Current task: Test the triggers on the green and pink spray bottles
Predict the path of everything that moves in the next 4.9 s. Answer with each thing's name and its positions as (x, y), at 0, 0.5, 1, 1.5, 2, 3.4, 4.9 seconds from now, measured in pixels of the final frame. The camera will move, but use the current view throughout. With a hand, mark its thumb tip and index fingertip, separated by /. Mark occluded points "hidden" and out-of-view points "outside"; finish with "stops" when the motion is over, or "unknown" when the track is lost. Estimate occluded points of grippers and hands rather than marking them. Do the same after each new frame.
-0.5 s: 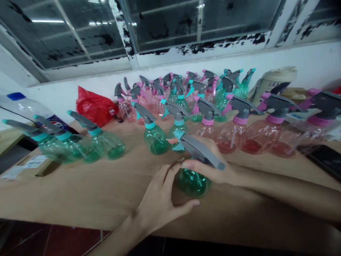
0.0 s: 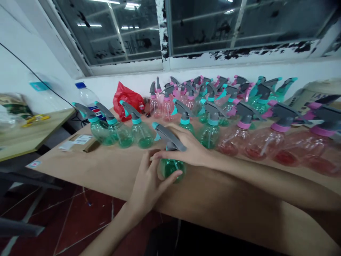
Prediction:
green spray bottle: (173, 163) (163, 138) (162, 133) (161, 131) stops
green spray bottle: (186, 129) (186, 129) (184, 134) (186, 140) (224, 175) (260, 168) (257, 167)
left hand: (177, 169)/(167, 150) (165, 143)/(156, 132) (164, 137)/(156, 124) (178, 153)/(172, 138) (232, 192)/(217, 160) (219, 173)/(220, 160) (224, 173)/(219, 160)
right hand: (156, 159)/(155, 137) (178, 107)/(182, 102) (176, 112)/(187, 113) (180, 117)/(192, 119) (235, 160)/(250, 158) (257, 145)/(255, 144) (258, 146)/(253, 145)

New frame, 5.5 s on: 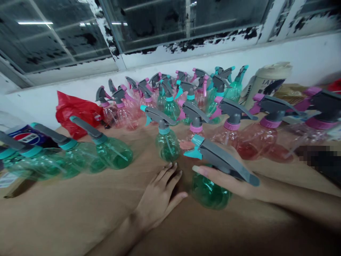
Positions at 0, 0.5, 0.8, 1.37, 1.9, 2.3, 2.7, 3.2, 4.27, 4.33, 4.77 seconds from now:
right hand: (195, 170)/(196, 166) (198, 170)/(185, 156) (195, 170)/(189, 165) (193, 173)/(189, 159) (197, 171)/(189, 156) (196, 170)/(189, 158) (195, 166)/(191, 161) (196, 169)/(192, 163) (197, 168)/(190, 162) (196, 168)/(191, 165) (198, 167)/(198, 169)

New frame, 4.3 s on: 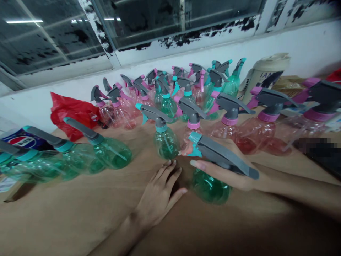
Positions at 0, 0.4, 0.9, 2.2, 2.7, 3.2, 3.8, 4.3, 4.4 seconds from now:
green spray bottle: (211, 181) (212, 181) hidden (212, 181) (211, 182) (205, 186) (153, 196) (140, 168) (141, 163)
right hand: (194, 165)/(188, 162) (195, 164)/(196, 166) unknown

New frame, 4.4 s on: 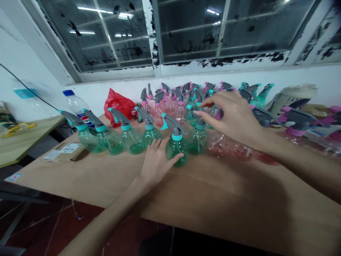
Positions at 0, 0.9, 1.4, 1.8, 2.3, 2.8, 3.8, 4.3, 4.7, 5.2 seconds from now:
green spray bottle: (177, 149) (175, 141) stops
green spray bottle: (198, 139) (198, 142) (204, 156) (224, 176) (249, 180) (248, 170) (248, 168) stops
left hand: (181, 154)/(171, 138) (179, 144)/(169, 133) (192, 164)/(181, 145) (233, 197)/(216, 158) (261, 206)/(246, 160) (238, 200)/(227, 166) (214, 172)/(209, 157) (214, 173)/(209, 158) stops
right hand: (199, 115)/(199, 111) (190, 117)/(198, 119) (197, 131)/(200, 127) (232, 158)/(228, 151) (254, 160)/(243, 145) (246, 146)/(237, 139) (246, 147)/(241, 134) (246, 146)/(239, 134) (246, 145)/(240, 141) (247, 142)/(244, 143)

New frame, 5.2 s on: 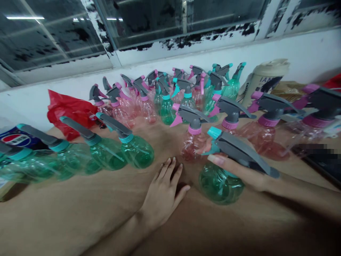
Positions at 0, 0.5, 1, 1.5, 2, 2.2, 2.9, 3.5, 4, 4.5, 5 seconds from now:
right hand: (208, 159)/(207, 158) (208, 162)/(197, 149) (205, 160)/(198, 151) (205, 159)/(211, 162) (208, 165)/(197, 145) (208, 166)/(199, 144) (207, 159)/(200, 152) (207, 158)/(207, 159) (207, 169)/(198, 144) (207, 163)/(198, 150) (206, 161)/(208, 160)

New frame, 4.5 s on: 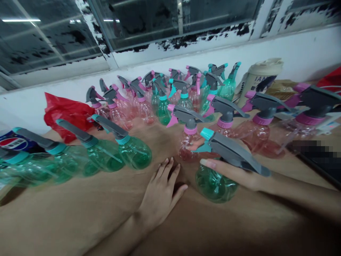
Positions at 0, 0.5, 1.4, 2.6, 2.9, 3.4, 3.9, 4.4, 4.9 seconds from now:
green spray bottle: (217, 180) (217, 179) (218, 179) (161, 160) (160, 153) (161, 150) stops
pink spray bottle: (189, 144) (189, 144) (189, 144) (189, 144) (188, 146) (192, 153) (207, 178) (217, 178) (220, 177)
left hand: (185, 186)/(180, 166) (185, 185)/(179, 166) (185, 185)/(179, 167) (167, 167)/(150, 150) (166, 158)/(148, 143) (172, 169)/(153, 144) (216, 199)/(196, 166) (229, 198)/(208, 166) (229, 206)/(206, 167)
right hand: (202, 163)/(192, 150) (201, 161)/(203, 160) (219, 186)/(198, 143) (184, 148)/(185, 128) (186, 122)/(194, 113) (187, 126)/(196, 128) (220, 167)/(234, 165) (229, 177)/(215, 138) (213, 157)/(206, 148)

